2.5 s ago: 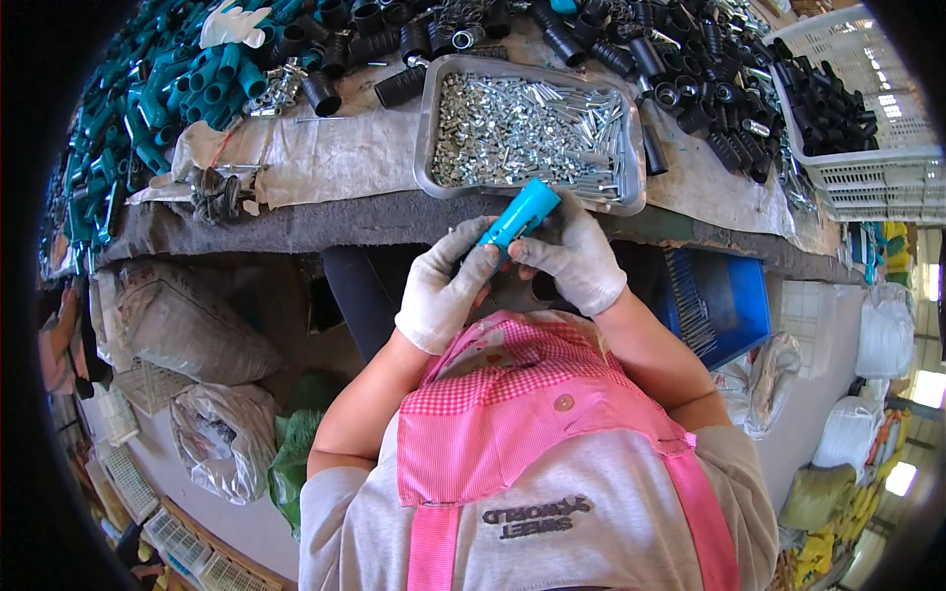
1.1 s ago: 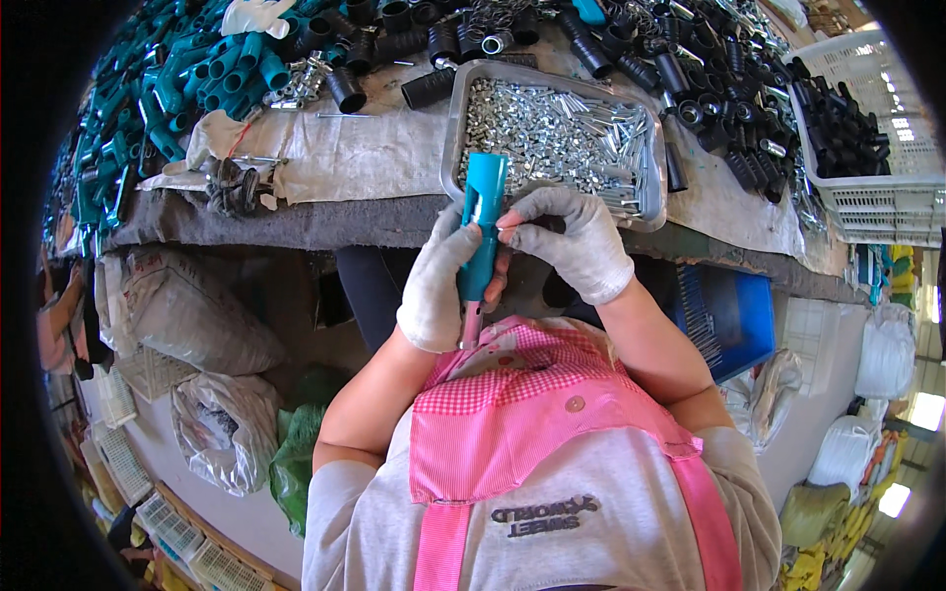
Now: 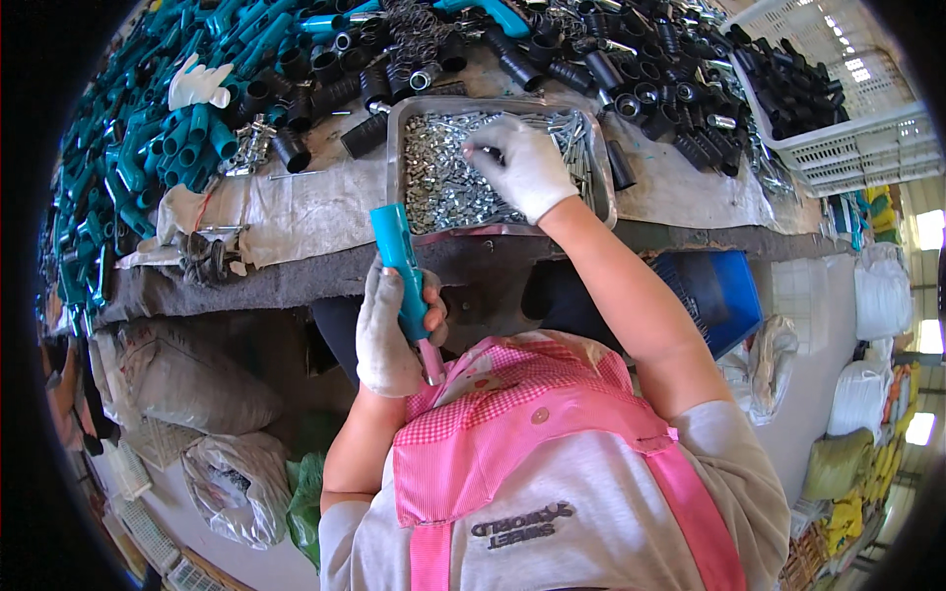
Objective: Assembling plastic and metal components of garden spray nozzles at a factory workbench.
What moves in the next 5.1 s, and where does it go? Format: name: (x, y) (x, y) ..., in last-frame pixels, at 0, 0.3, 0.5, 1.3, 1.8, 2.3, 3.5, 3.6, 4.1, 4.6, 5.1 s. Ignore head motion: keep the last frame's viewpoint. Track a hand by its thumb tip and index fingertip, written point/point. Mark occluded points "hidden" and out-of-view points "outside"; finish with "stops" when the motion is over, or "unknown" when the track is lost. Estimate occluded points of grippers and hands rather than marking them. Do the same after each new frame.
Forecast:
teal nozzle barrel with metal tube: (402, 276) (440, 276) (456, 275) (473, 260) (462, 236) (505, 249) (482, 272) (465, 263) (460, 268) (462, 274) (472, 274)
black plastic grip sleeve: (619, 164) (619, 164) (619, 164) (619, 164) (619, 164) (638, 156) (521, 244) (494, 230) (490, 203) (490, 217) (500, 205)
left hand: (386, 269)/(408, 253) (403, 248)/(463, 215) (430, 250)/(491, 252) (477, 266)/(492, 252) (442, 229)/(496, 221) (498, 238)/(508, 238) (518, 281)/(491, 226) (507, 267)/(468, 219) (449, 199)/(500, 233) (447, 210)/(511, 253) (457, 217)/(517, 248)
right hand: (474, 157)/(475, 150) (481, 268)/(479, 253) (489, 270)/(488, 255) (477, 344)/(469, 294) (479, 334)/(492, 308) (652, 167)/(646, 146) (603, 130)/(581, 112) (610, 118)/(582, 103) (595, 119)/(575, 101) (498, 177)/(468, 172) (505, 165)/(482, 169)

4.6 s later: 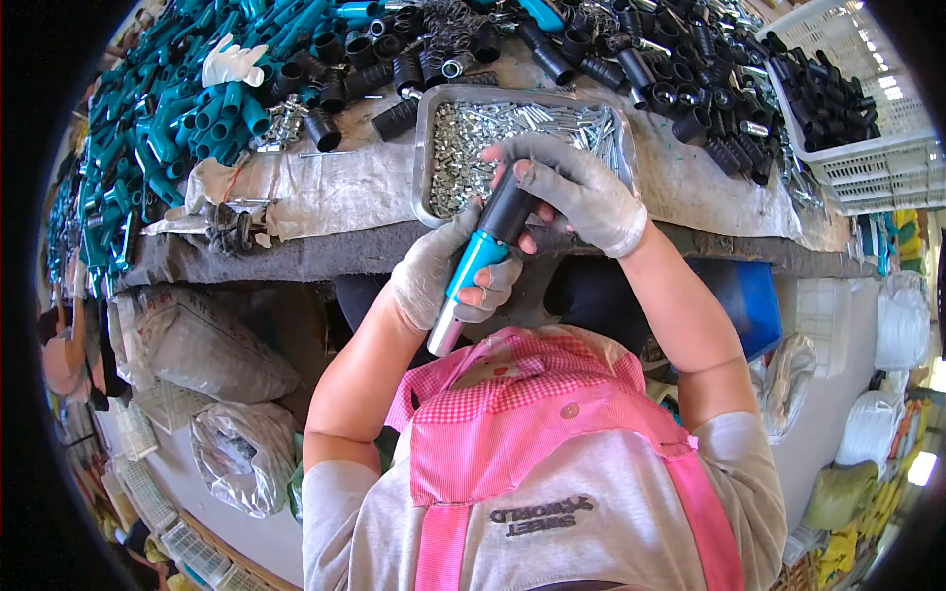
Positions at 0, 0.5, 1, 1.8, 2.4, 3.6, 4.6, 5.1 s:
teal nozzle barrel with metal tube: (477, 262) (488, 262) (467, 254) (408, 231) (431, 227) (485, 268) (488, 258) (435, 249)
black plastic grip sleeve: (508, 207) (520, 196) (500, 193) (416, 171) (437, 171) (503, 194) (521, 223) (443, 211)
metal coil spring: hidden hidden hidden hidden hidden hidden (565, 175) (458, 181)
small metal pin: hidden hidden hidden hidden (523, 169) (506, 241) hidden hidden
left hand: (467, 197)/(528, 243) (476, 205)/(534, 240) (454, 217)/(531, 210) (410, 224)/(452, 191) (433, 221)/(488, 168) (470, 227)/(510, 247) (534, 262)/(526, 247) (478, 249)/(469, 220)
right hand: (518, 167)/(489, 161) (526, 156)/(504, 160) (497, 145)/(479, 151) (528, 197)/(513, 185) (535, 174)/(533, 164) (504, 250)/(509, 217) (622, 96)/(581, 72) (518, 46)/(490, 9)

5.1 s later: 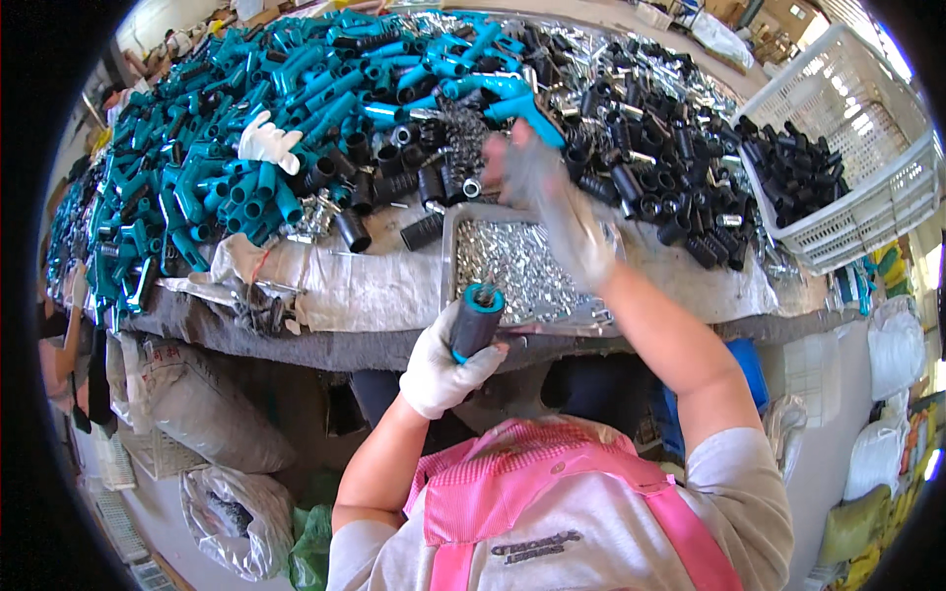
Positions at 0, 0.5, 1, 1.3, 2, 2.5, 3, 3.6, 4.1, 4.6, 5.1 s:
teal nozzle barrel with metal tube: (463, 352) (429, 367) (484, 452) (479, 478) (482, 453) (484, 431) (447, 383) (387, 295) (378, 292) (428, 335) (477, 366)
black plastic grip sleeve: (476, 322) (447, 342) (514, 439) (520, 457) (473, 399) (505, 416) (537, 420) (460, 334) (422, 316) (425, 381) hidden
teal pistol-grip handle: (526, 112) (559, 161) (590, 400) (578, 436) (536, 345) (577, 376) (619, 404) (530, 373) (493, 360) (422, 408) (365, 413)
silver metal nozzle tip: hidden hidden hidden hidden hidden hidden hidden hidden hidden (509, 151) (553, 320)
left hand: (501, 353)/(491, 327) (466, 361)/(445, 331) (518, 469)/(520, 445) (509, 491)/(520, 483) (487, 412)/(477, 384) (518, 431)/(512, 400) (527, 440)/(531, 405) (378, 325)/(294, 286) (350, 283)/(374, 262) (416, 322)/(445, 297) (495, 376)/(498, 338)
right hand: (541, 184)/(515, 142) (561, 178)/(558, 175) (610, 424)/(596, 391) (584, 423)/(574, 426) (608, 344)/(580, 324) (625, 301)/(606, 286) (634, 299)/(622, 242) (533, 394)/(497, 343) (495, 204)/(495, 194) (518, 152)/(510, 137) (558, 328)/(542, 311)

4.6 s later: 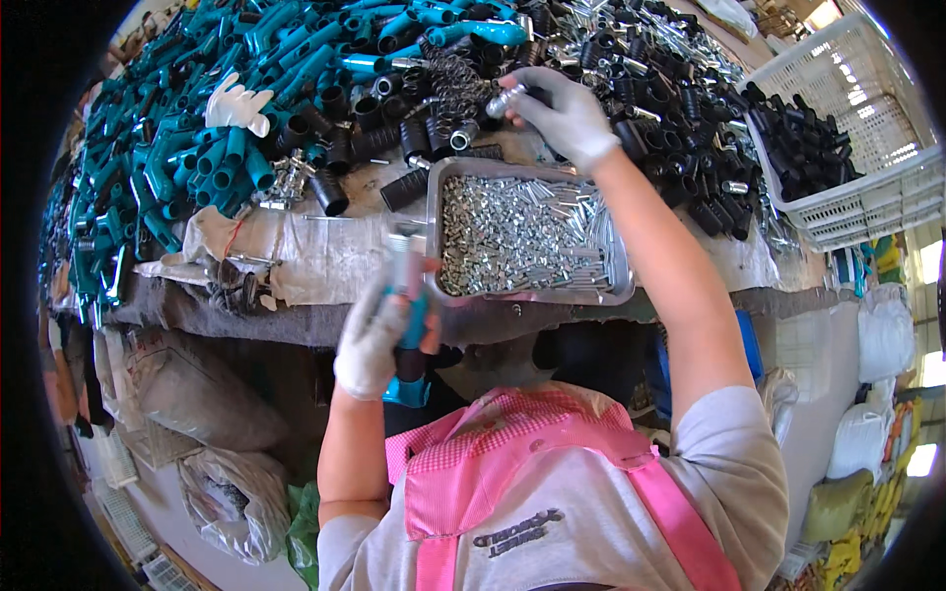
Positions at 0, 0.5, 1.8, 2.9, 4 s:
teal nozzle barrel with metal tube: (411, 310) (466, 340) (511, 379) (521, 393) (477, 361)
black plastic grip sleeve: (409, 362) hidden hidden hidden (506, 372)
teal pistol-grip handle: (406, 392) (348, 397) (379, 420) (384, 426) (550, 385)
black ribbed nozzle cap: (405, 189) (405, 189) (605, 359) (579, 388) hidden
silver metal nozzle tip: (503, 102) (553, 295) hidden (613, 365) hidden
left hand: (396, 297)/(430, 265) (486, 351)/(489, 308) (523, 394)/(533, 373) (537, 406)/(536, 387) (448, 323)/(452, 327)
right hand: (512, 103)/(504, 87) (558, 304)/(539, 284) (640, 366)/(619, 399) (605, 385)/(595, 298) (550, 414)/(551, 388)

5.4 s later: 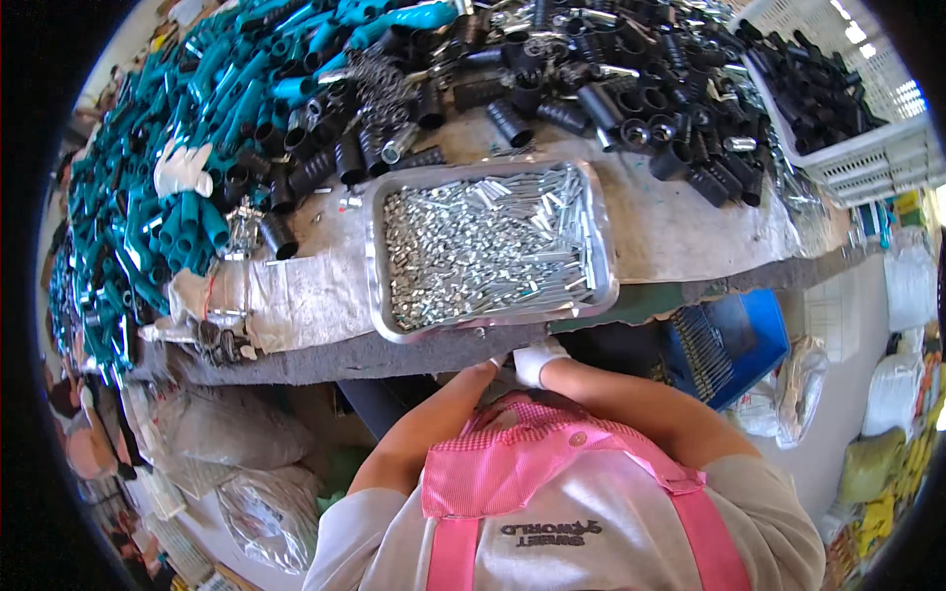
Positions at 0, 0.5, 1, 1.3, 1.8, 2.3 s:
left hand: (513, 328)/(507, 319) (502, 335)/(497, 321) (459, 340)/(459, 333) (474, 357)/(478, 345) (515, 403)/(521, 387) (378, 204)/(385, 167)
right hand: (520, 363)/(522, 358) (506, 359)/(508, 354) (737, 505)/(744, 476) (690, 522)/(690, 527) (661, 458)/(660, 457) (519, 84)/(519, 79)

